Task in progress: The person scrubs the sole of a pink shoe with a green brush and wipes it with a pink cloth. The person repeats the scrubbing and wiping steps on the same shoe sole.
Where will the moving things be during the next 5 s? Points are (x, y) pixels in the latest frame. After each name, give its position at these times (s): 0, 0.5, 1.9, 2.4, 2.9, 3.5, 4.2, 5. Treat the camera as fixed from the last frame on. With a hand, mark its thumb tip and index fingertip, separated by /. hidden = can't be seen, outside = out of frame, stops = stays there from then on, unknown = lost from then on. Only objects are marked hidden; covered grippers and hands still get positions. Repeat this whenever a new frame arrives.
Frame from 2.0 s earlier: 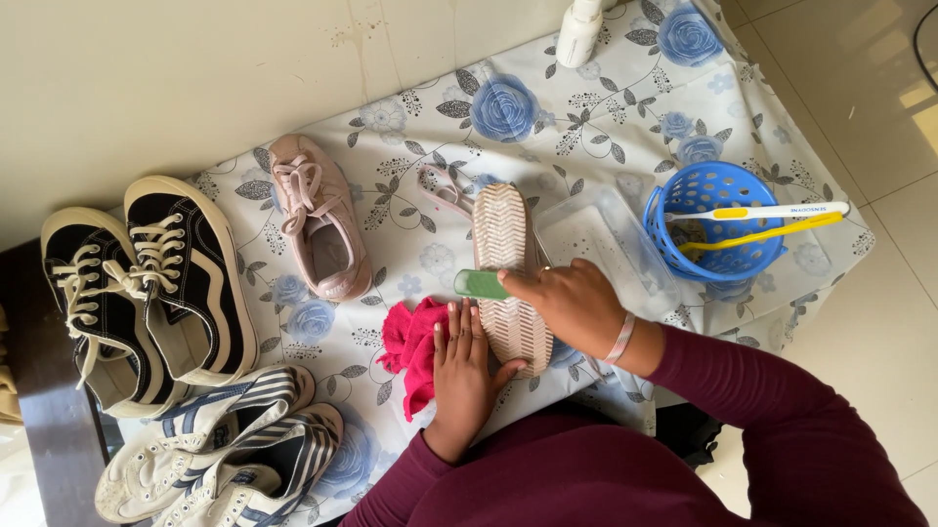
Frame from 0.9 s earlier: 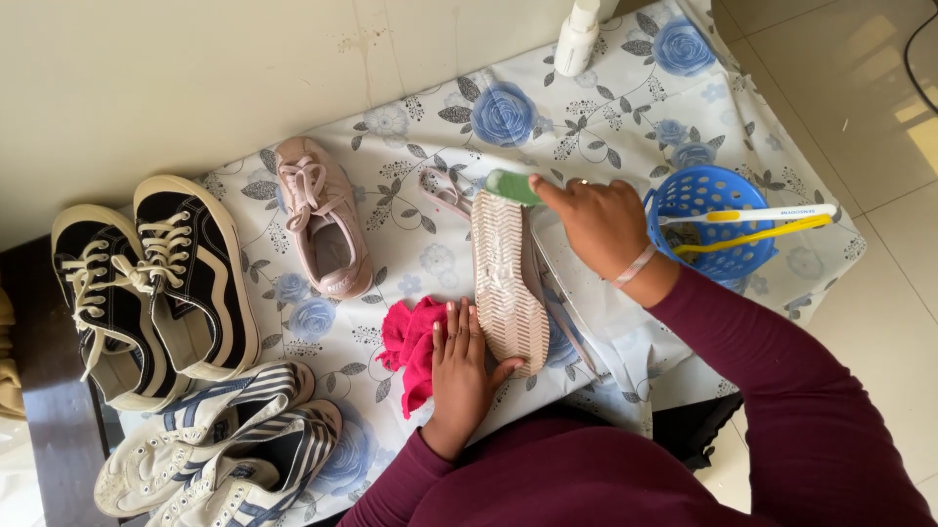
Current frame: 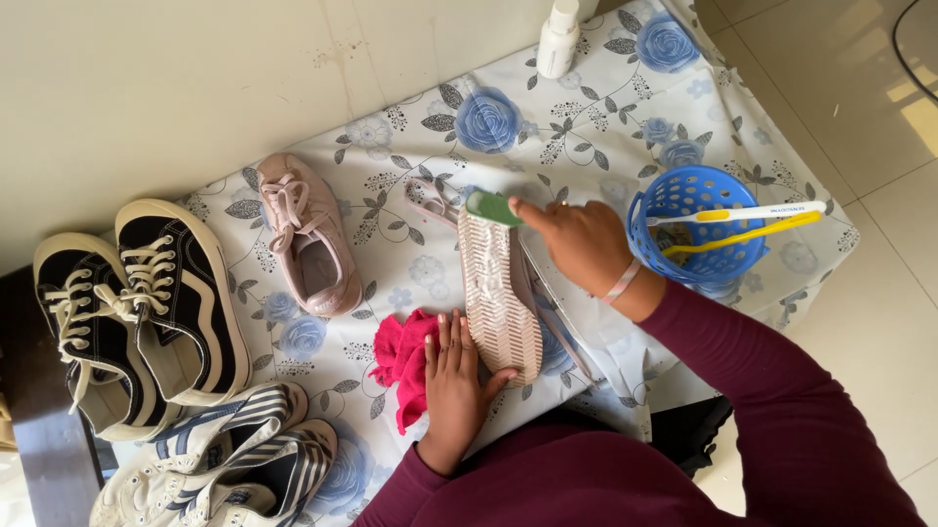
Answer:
green brush: (501, 211) (508, 299) (500, 275) (500, 323) (523, 298) (589, 284) (611, 285) (596, 276)
left hand: (517, 371)/(463, 320) (517, 371)/(463, 320) (520, 374)/(464, 321) (520, 373)/(465, 321) (521, 373)/(464, 321) (543, 370)/(489, 316) (598, 350)/(576, 292) (602, 358)/(593, 303)
right hand: (554, 220)/(513, 201) (548, 306)/(521, 288) (552, 277)/(508, 265) (544, 315)/(505, 312) (568, 296)/(529, 289) (623, 309)/(613, 287) (660, 306)/(655, 279) (431, 379)/(434, 373)

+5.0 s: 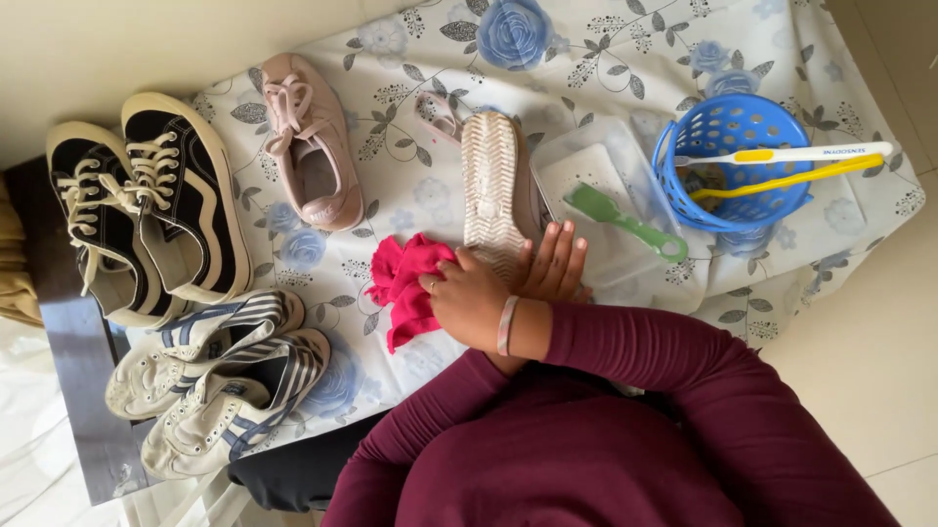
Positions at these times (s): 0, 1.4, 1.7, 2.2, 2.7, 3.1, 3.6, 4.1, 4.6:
pink shoe: (497, 202) (493, 198) (493, 198) (491, 196) (492, 194) (480, 178) (491, 187) (482, 180) (482, 196)
pink cloth: (407, 284) (475, 171) (470, 176) (479, 164) (488, 176) (495, 153) (495, 178) (522, 187) (509, 192)
left hand: (594, 295)/(592, 236) (569, 261)/(503, 212) (571, 264)/(511, 216) (565, 259)/(510, 211) (567, 264)/(511, 216) (565, 260)/(517, 216) (560, 258)/(500, 224) (556, 257)/(494, 222) (549, 257)/(508, 227)
right hand: (414, 299)/(419, 294) (481, 180)/(468, 137) (458, 179)/(452, 121) (478, 180)/(474, 122) (483, 181)/(468, 152) (500, 128)/(466, 119) (505, 214)/(493, 222) (532, 148)/(508, 135) (464, 175)/(454, 141)

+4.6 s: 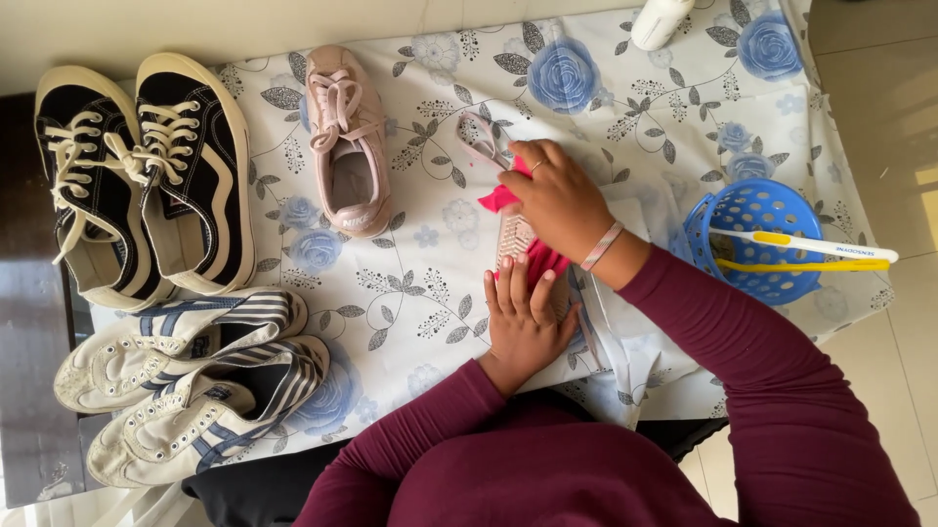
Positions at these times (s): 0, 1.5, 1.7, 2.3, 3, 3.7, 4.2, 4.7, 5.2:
pink cloth: (531, 227) (525, 256) (522, 253) (540, 227) (512, 252) (522, 247) (548, 281) (539, 279) (539, 283)
right hand: (507, 207)/(505, 173) (535, 215)/(531, 216) (530, 212)/(537, 216) (527, 171)/(519, 150) (514, 215)/(513, 210) (521, 192)/(508, 183) (561, 266)/(551, 260) (542, 254)/(532, 246) (535, 255)/(523, 246)

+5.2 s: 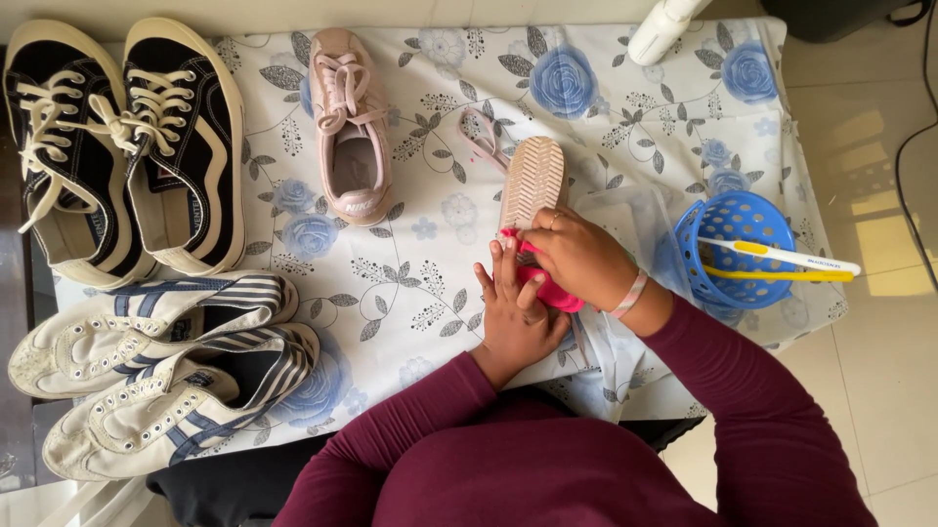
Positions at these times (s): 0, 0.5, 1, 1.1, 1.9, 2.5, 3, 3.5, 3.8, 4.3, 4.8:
pink shoe: (531, 214) (531, 219) (525, 223) (527, 224) (521, 228) (536, 233) (540, 234) stops
pink cloth: (544, 277) (544, 279) (536, 267) (534, 272) (472, 287) (417, 268) stops
left hand: (567, 300)/(544, 277) (569, 301)/(547, 277) (565, 304)/(550, 279) (563, 304)/(545, 280) (496, 292)/(459, 271) (510, 237)/(500, 234) (510, 229)/(498, 231) (510, 217)/(504, 225) (519, 220)/(509, 216) (515, 250)/(506, 230) (518, 214)/(502, 228)
right hand: (536, 251)/(525, 242) (548, 244)/(539, 236) (527, 229)/(518, 218) (523, 234)/(518, 227) (515, 290)/(497, 257) (531, 303)/(527, 260) (531, 302)/(530, 264) (530, 302)/(528, 266) (525, 303)/(523, 267) (521, 309)/(525, 275) (516, 314)/(521, 281)

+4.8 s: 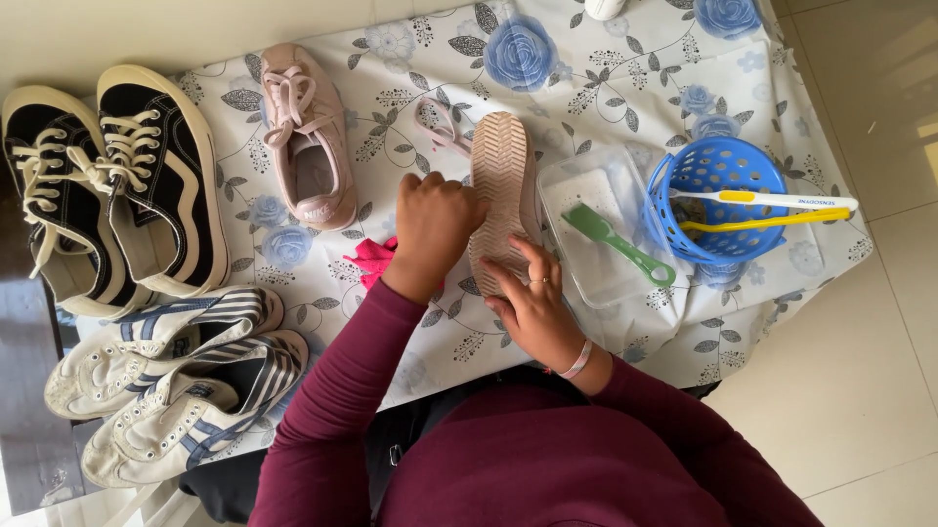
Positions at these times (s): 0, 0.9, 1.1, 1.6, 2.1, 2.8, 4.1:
green brush: (617, 243) (617, 243) (617, 243) (617, 243) (617, 243) (617, 243) (597, 230)
left hand: (474, 197)/(461, 213) (468, 203)/(462, 207) (468, 204)/(465, 210) (468, 204)/(469, 203) (472, 205)/(466, 203) (457, 230)/(452, 221) (574, 305)/(573, 247)
right hand: (485, 297)/(482, 264) (483, 304)/(480, 270) (482, 304)/(480, 270) (482, 305)/(479, 270) (481, 305)/(480, 271) (482, 305)/(490, 259) (626, 274)/(610, 240)

